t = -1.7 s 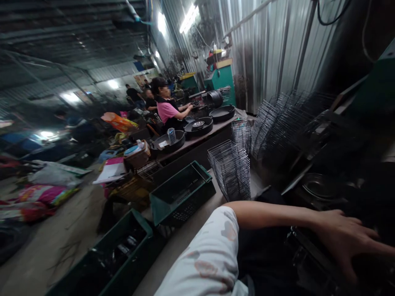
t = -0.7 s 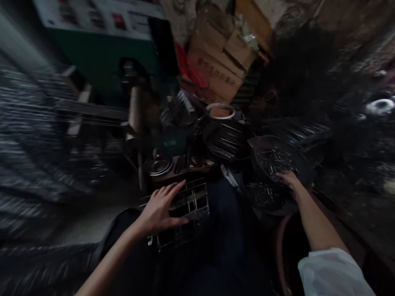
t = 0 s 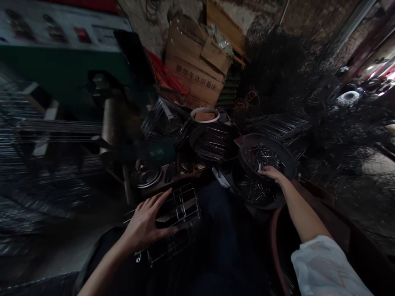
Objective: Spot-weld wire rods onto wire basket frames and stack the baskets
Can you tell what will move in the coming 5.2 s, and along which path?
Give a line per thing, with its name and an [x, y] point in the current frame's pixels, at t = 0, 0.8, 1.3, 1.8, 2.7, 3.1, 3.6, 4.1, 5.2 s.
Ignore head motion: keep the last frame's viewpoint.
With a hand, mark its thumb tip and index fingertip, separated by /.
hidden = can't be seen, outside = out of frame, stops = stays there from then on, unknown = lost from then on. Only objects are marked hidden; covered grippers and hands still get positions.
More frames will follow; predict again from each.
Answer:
small wire basket: [168, 224] [167, 224] [166, 227] [163, 228] [118, 207] [117, 204] [112, 204] [113, 200] [116, 193]
bunch of short metal rods: [260, 169] [251, 168] [243, 168] [214, 207] [156, 206] [152, 202] [148, 200] [146, 196] [148, 182]
left hand: [174, 225]/[170, 189] [174, 227]/[168, 190] [173, 236]/[167, 191] [180, 229]/[177, 187] [128, 219]/[122, 192] [126, 217]/[118, 191] [123, 212]/[113, 183] [120, 209]/[110, 178] [122, 193]/[111, 167]

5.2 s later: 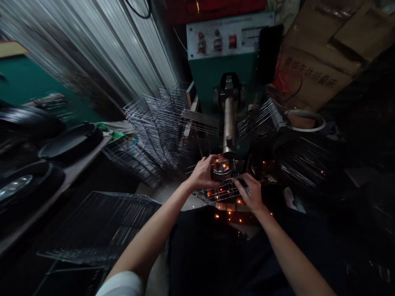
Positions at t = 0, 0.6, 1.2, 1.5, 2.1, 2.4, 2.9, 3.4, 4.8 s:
small wire basket: [218, 183] [218, 177] [222, 174] [216, 176] [212, 182] [236, 196] [253, 195] [252, 192] [247, 182]
bunch of short metal rods: [244, 186] [244, 176] [251, 181] [269, 194] [264, 194] [238, 218] hidden hidden hidden
left hand: [220, 183]/[219, 158] [219, 175]/[218, 153] [213, 181]/[207, 148] [198, 193]/[186, 168] [198, 200]/[192, 172] [216, 215]/[209, 179] [237, 212]/[233, 186] [238, 208]/[233, 183] [235, 199]/[230, 176]
right hand: [235, 180]/[234, 181] [236, 173]/[234, 174] [243, 180]/[241, 178] [262, 192]/[260, 194] [262, 198]/[265, 198] [236, 223]/[230, 216] [247, 208]/[234, 202] [248, 206]/[232, 199] [241, 194]/[227, 189]

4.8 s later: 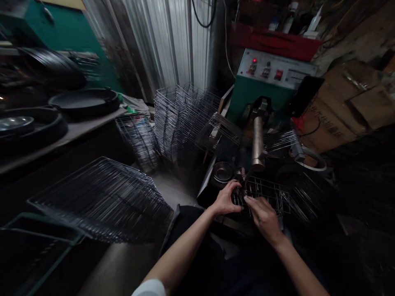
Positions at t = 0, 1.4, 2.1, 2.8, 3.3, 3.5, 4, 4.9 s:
small wire basket: [260, 197] [253, 187] [252, 183] [248, 186] [248, 214] [258, 212] [262, 204] [260, 197]
bunch of short metal rods: hidden hidden hidden [287, 199] [276, 209] [271, 213] [258, 224] [255, 204]
left hand: [241, 210]/[242, 186] [238, 191]/[235, 170] unknown
right hand: [253, 206]/[243, 197] [252, 183]/[251, 184] [255, 183]/[254, 184] [282, 208]/[286, 209] [250, 224]/[243, 223] [245, 217]/[238, 212] [252, 213]/[242, 207] [251, 198]/[243, 195]

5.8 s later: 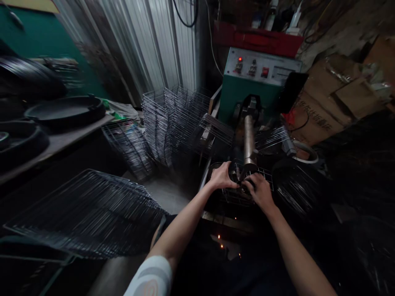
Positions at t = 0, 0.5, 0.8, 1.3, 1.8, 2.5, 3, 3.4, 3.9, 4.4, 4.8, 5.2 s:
small wire basket: [248, 185] [237, 184] [241, 183] [224, 203] [256, 209] [257, 207] [256, 199] [256, 198] [251, 192] [251, 190] [250, 186] [249, 184]
bunch of short metal rods: [251, 183] [271, 192] [288, 205] [268, 228] hidden hidden hidden hidden hidden hidden hidden hidden
left hand: [239, 187]/[233, 162] [225, 201]/[213, 176] [229, 199]/[221, 181] [210, 214]/[204, 188] [243, 218]/[236, 185] [242, 215]/[237, 183] [242, 207]/[236, 187] [242, 205]/[237, 186] [240, 195]/[235, 179] [238, 192]/[235, 176] [238, 186]/[233, 170] [237, 186]/[233, 169]
right hand: [245, 180]/[245, 183] [266, 191]/[263, 188] [281, 205]/[284, 201] [265, 230]/[257, 220] [247, 218]/[239, 209] [251, 214]/[241, 208] [249, 206]/[239, 202] [248, 204]/[239, 199] [245, 191]/[243, 188] [246, 187]/[248, 183] [248, 182]/[248, 178] [245, 181]/[247, 176]

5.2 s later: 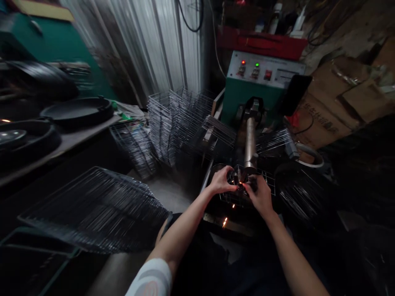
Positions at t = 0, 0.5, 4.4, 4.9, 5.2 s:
left hand: [237, 188]/[233, 171] [211, 211]/[208, 192] [217, 213]/[209, 184] [236, 196]/[230, 163] [235, 196]/[232, 166]
right hand: [245, 183]/[247, 179] [295, 233]/[294, 229] unknown

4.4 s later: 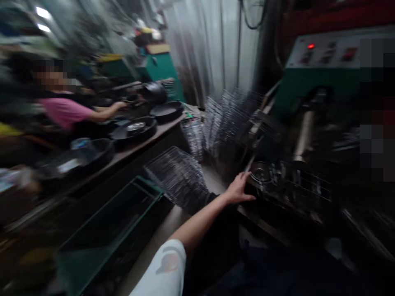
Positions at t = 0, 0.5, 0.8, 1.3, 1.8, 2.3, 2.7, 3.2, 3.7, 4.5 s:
small wire basket: [297, 187] [301, 184] [303, 187] [300, 198] [288, 193] [287, 188] [288, 187] [287, 179] [285, 171] [283, 214]
left hand: [255, 202]/[251, 174] [278, 192]/[276, 159] [277, 192]/[277, 163] [263, 208]/[262, 177] [258, 207]/[256, 177] [260, 204]/[256, 175] [261, 201]/[257, 172] [262, 190]/[259, 165] [263, 182]/[261, 158] [246, 211]/[255, 183]

